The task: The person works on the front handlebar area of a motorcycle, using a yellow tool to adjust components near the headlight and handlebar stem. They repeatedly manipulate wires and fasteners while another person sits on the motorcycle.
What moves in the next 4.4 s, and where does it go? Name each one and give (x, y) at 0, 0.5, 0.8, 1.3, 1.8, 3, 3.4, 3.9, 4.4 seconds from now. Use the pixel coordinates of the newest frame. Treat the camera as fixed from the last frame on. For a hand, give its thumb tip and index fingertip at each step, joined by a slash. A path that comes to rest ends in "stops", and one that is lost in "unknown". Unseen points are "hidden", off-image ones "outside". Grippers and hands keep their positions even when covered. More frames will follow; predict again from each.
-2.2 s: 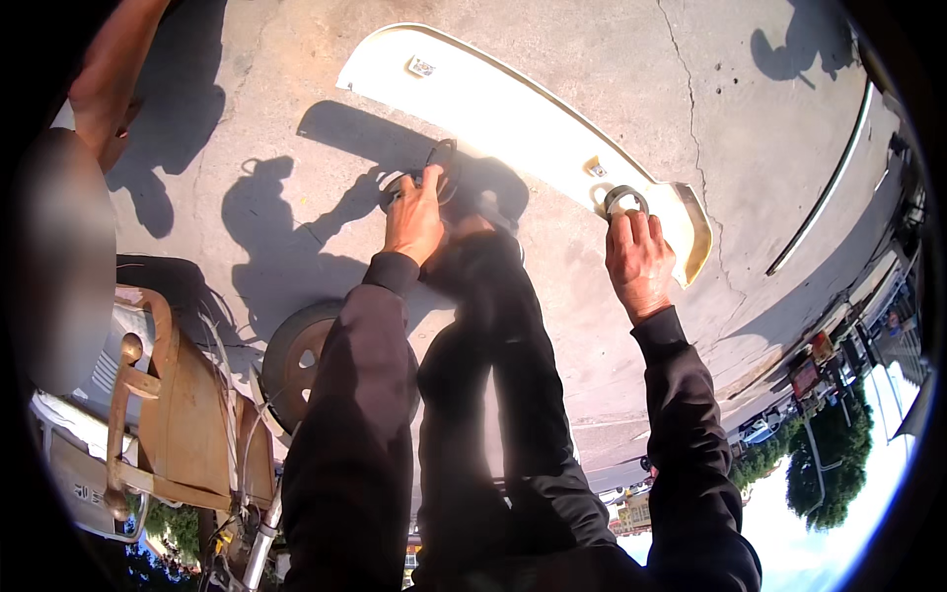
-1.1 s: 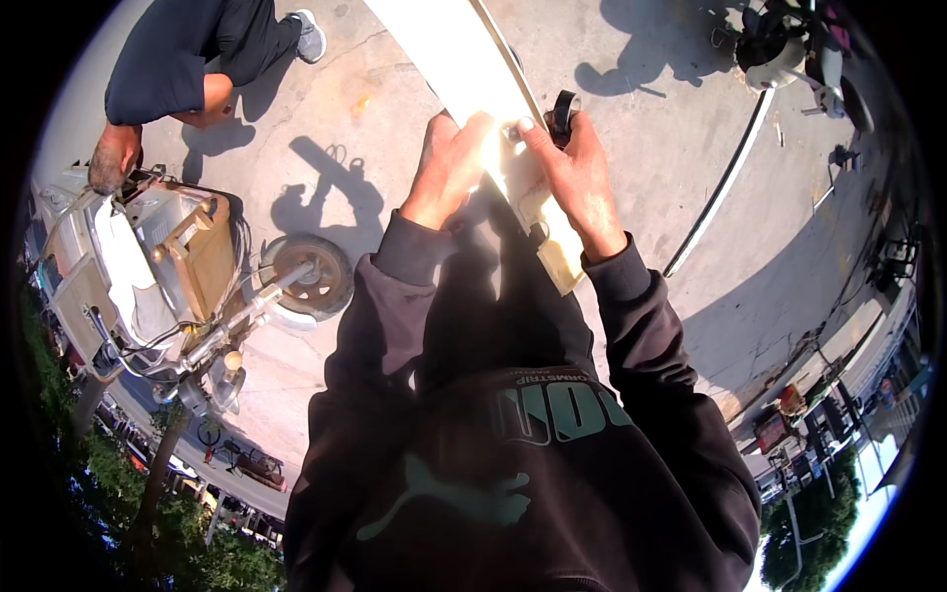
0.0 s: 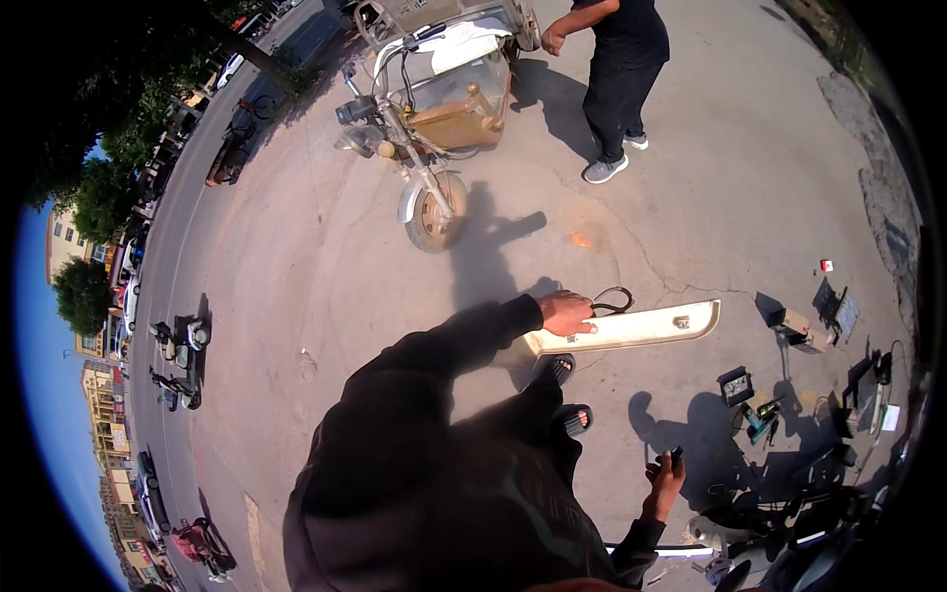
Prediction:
long cream plastic panel: (624, 329) (558, 365) (608, 330) (588, 384) (509, 343) (590, 404) (604, 408) stops
looped black cable: (611, 302) (601, 308) (596, 310) (566, 371) (484, 319) (569, 395) (582, 397) (584, 389) (589, 390)
left hand: (596, 331)/(579, 324) (537, 377)/(540, 368) (588, 337)/(578, 335) (570, 401)/(557, 399) (507, 344)/(492, 348) (571, 423)/(571, 424) (594, 426)/(578, 426) (594, 418)/(578, 419) (600, 420)/(584, 422)
right hand: (668, 453)/(664, 454) (651, 534)/(659, 526) (672, 488)/(677, 488) (725, 449)/(727, 450) (739, 444)/(737, 449) (744, 430)/(741, 435) (731, 454)/(735, 449) (729, 445)/(732, 443) (735, 439)/(734, 445)

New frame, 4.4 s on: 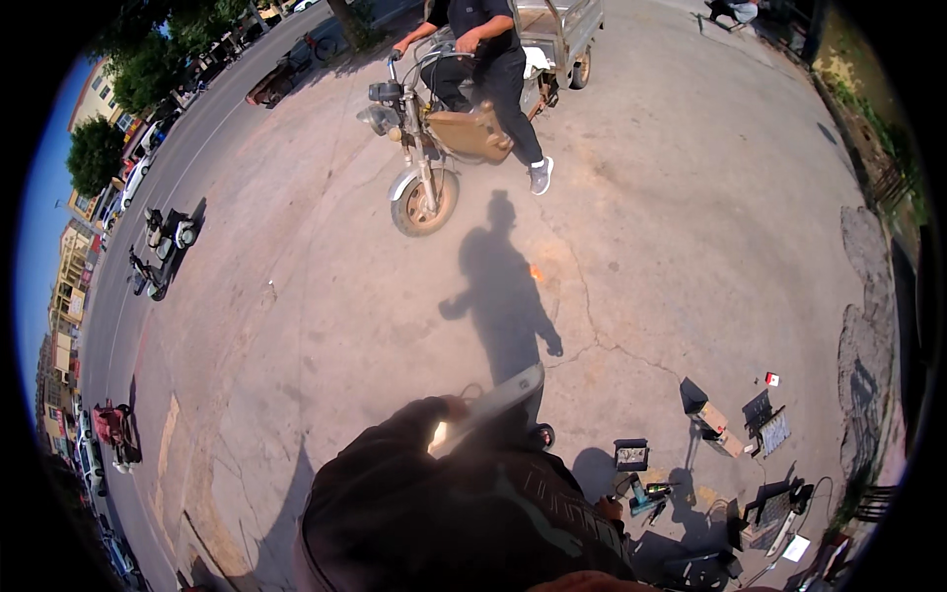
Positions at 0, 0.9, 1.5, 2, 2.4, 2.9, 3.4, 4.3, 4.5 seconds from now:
long cream plastic panel: (482, 410) (484, 411) (475, 400) (429, 237) (451, 336) (459, 409) (483, 412) stops
looped black cable: (472, 392) (472, 393) (461, 384) (449, 347) (440, 318) (443, 401) (471, 397) stops
left hand: (471, 420)/(459, 417) (471, 420)/(460, 419) (465, 406)/(455, 403) (430, 223)/(422, 234) (439, 346)/(431, 341) (447, 422)/(442, 423) (470, 426)/(460, 423) stops

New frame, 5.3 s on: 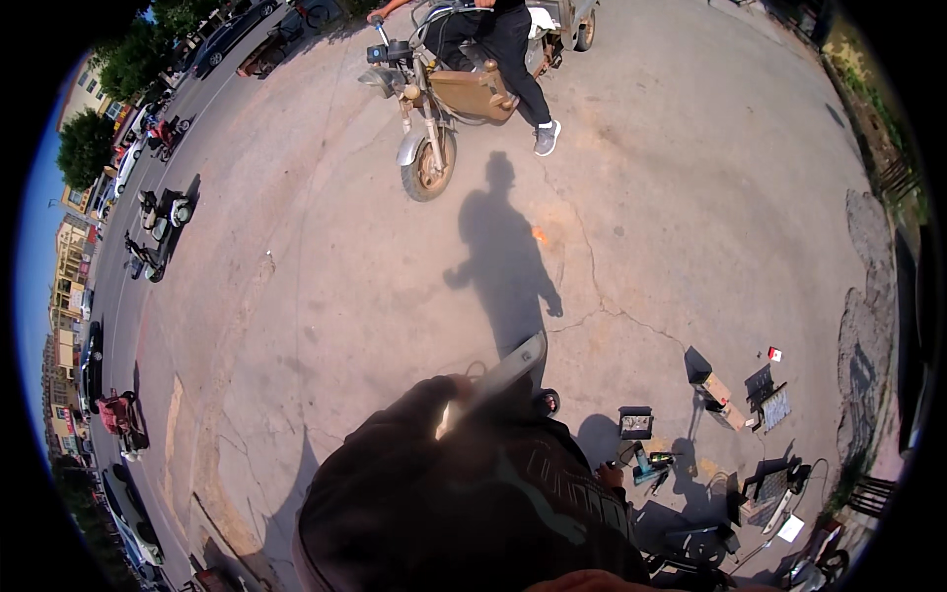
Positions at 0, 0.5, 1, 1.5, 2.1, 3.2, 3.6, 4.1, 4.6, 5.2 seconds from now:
long cream plastic panel: (488, 386) (487, 392) (482, 398) (483, 390) (491, 383) (485, 382) (494, 366) (570, 221) (602, 151) (533, 84)
looped black cable: (475, 370) (473, 374) (469, 382) (470, 374) (477, 367) (473, 367) (481, 347) (563, 193) (592, 128) (523, 60)
left hand: (464, 399)/(460, 400) (464, 401)/(458, 402) (461, 406)/(459, 405) (466, 404)/(461, 405) (466, 402)/(469, 395) (471, 397)/(462, 398) (479, 373)/(466, 372) (563, 221)/(556, 224) (592, 146)/(582, 157) (527, 79)/(518, 69)
right hand: (600, 465)/(597, 469) (598, 466)/(596, 468) (594, 468)/(592, 474) (597, 467)/(595, 470) (601, 462)/(600, 465) (595, 464)/(594, 468) (607, 456)/(606, 459) (637, 270)/(629, 276) (596, 150)/(584, 156) (537, 89)/(522, 99)

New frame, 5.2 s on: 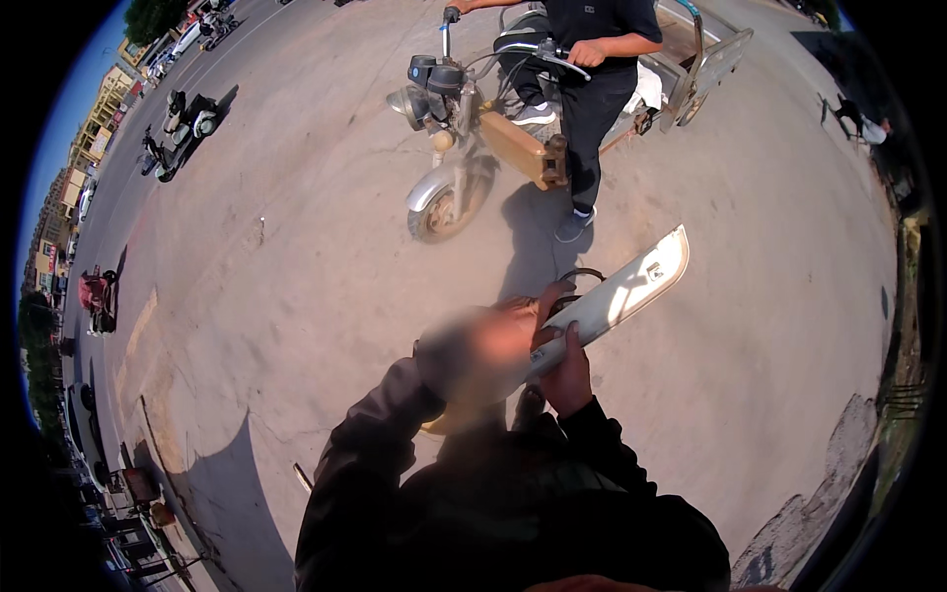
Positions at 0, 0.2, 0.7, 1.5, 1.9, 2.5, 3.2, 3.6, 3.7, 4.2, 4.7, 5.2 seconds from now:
long cream plastic panel: (570, 329) (590, 286) (660, 242) (637, 297) (592, 296) (575, 293) (567, 325) (566, 315) (576, 319) (579, 333) (577, 359) (588, 372)
looped black cable: (579, 283) (605, 245) (703, 225) (616, 301) hidden hidden hidden hidden hidden (591, 342) (594, 359) (605, 364)
left hand: (561, 334)/(564, 293) (584, 295)/(591, 260) (634, 218)/(650, 192) (422, 40)/(433, 55) (424, 48)/(439, 60) (422, 52)/(439, 57) (457, 73)/(453, 69) (456, 73)/(450, 69) (452, 72)/(447, 67) (465, 139)/(467, 131) (450, 221)/(439, 229) (405, 324)/(403, 321)
right hand: (574, 328)/(546, 332) (599, 279)/(571, 278) (697, 246)/(685, 239) (629, 302)/(632, 322) (578, 294)/(594, 307) (556, 290)/(567, 299) (548, 340)/(556, 348) (554, 328)/(565, 353) (560, 333)/(570, 359) (569, 342)/(581, 363) (572, 362)/(586, 379) (588, 369)/(598, 379)

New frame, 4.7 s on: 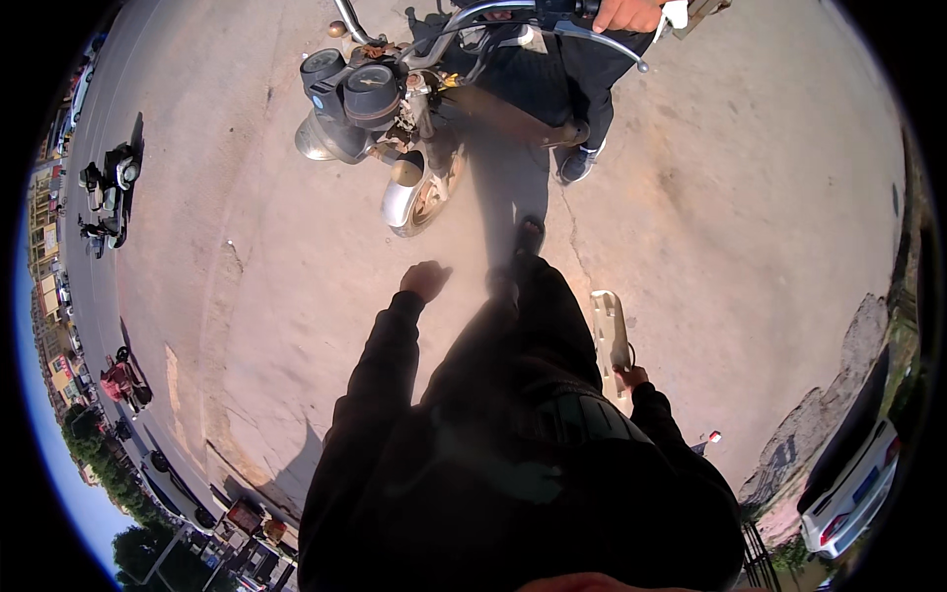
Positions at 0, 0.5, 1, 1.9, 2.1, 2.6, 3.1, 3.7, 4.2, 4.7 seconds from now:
long cream plastic panel: (614, 358) (626, 374) (612, 325) (593, 323) (585, 319) hidden hidden hidden hidden hidden
looped black cable: (630, 357) (642, 364) (623, 315) hidden hidden hidden hidden hidden hidden hidden
left hand: (449, 272)/(437, 279) (437, 369)/(432, 363) (449, 172)/(425, 165) (426, 126)/(426, 136) (425, 128)/(423, 137) (430, 122)/(423, 127) (427, 124)/(416, 126) (436, 128)/(426, 130) (446, 131)/(441, 130) (449, 133)/(440, 132)
right hand: (610, 368)/(624, 373) (626, 376)/(636, 376) (611, 324)/(620, 328) (583, 296)/(586, 299) (580, 300)/(584, 297) (599, 264)/(602, 263) (550, 171)/(553, 157) (521, 126)/(529, 104) (500, 118)/(523, 93) (503, 122)/(525, 96)

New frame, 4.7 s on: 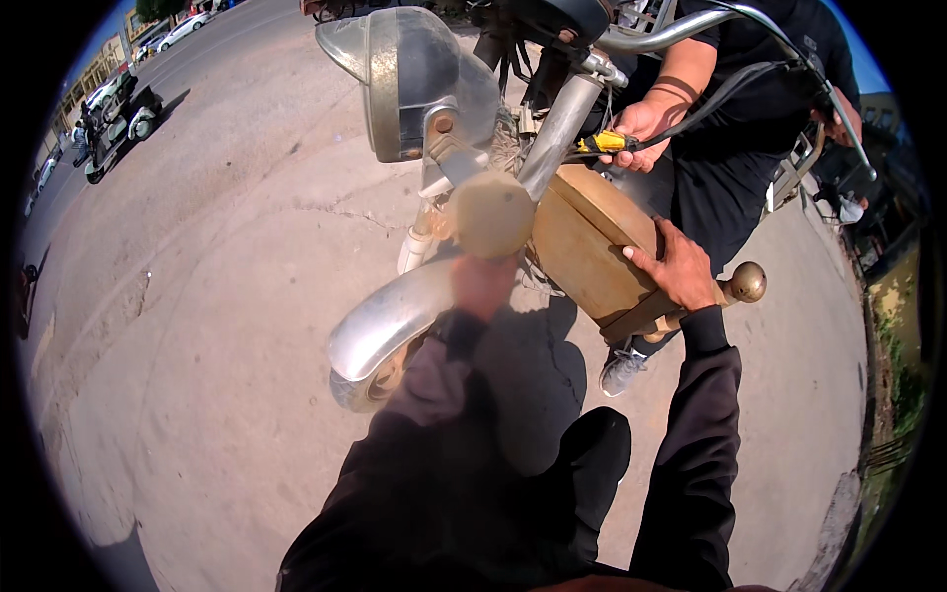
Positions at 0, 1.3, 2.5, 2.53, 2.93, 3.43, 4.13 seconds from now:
left hand: (518, 249)/(496, 247) (508, 244)/(491, 231) (509, 251)/(500, 249) (510, 253)/(502, 249) (507, 249)/(495, 242) (428, 331)/(419, 310) (460, 286)/(462, 273)
right hand: (628, 250)/(657, 225) (631, 219)/(623, 195) (563, 123)/(581, 112) (572, 126)/(593, 112) (579, 95)/(609, 95) (533, 92)/(557, 102) (553, 102)/(558, 104)

